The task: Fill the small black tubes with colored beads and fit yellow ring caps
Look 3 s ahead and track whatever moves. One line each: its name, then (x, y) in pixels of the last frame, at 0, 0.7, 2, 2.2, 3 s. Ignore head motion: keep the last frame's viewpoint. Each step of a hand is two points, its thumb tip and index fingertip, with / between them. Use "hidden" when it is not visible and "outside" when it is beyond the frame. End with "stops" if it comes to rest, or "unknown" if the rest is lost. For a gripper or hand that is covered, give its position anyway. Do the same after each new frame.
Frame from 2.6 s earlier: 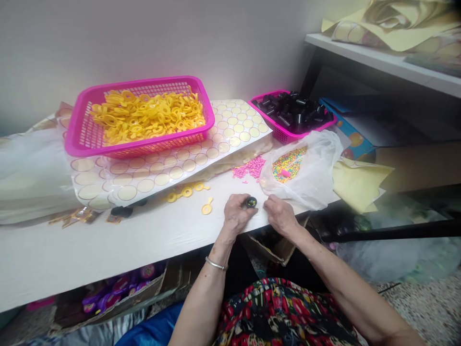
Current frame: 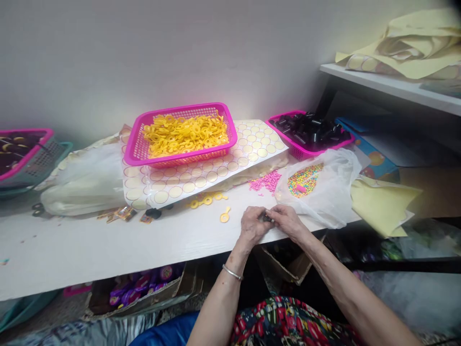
yellow ring cap: (225, 216) hidden (268, 214) (269, 215) (267, 217)
left hand: (274, 223)/(269, 214) (231, 214)/(232, 220) (262, 210)/(264, 212) (267, 210)/(270, 212) (270, 208)/(269, 210)
right hand: (266, 210)/(270, 217) (282, 218)/(281, 225) (267, 218)/(269, 217) (271, 219)/(269, 217) (272, 207)/(268, 215)

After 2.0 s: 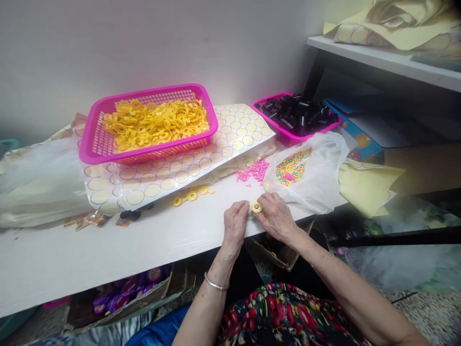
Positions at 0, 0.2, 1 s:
right hand: (255, 212)/(257, 210) (259, 212)/(257, 210) (259, 199)/(256, 208)

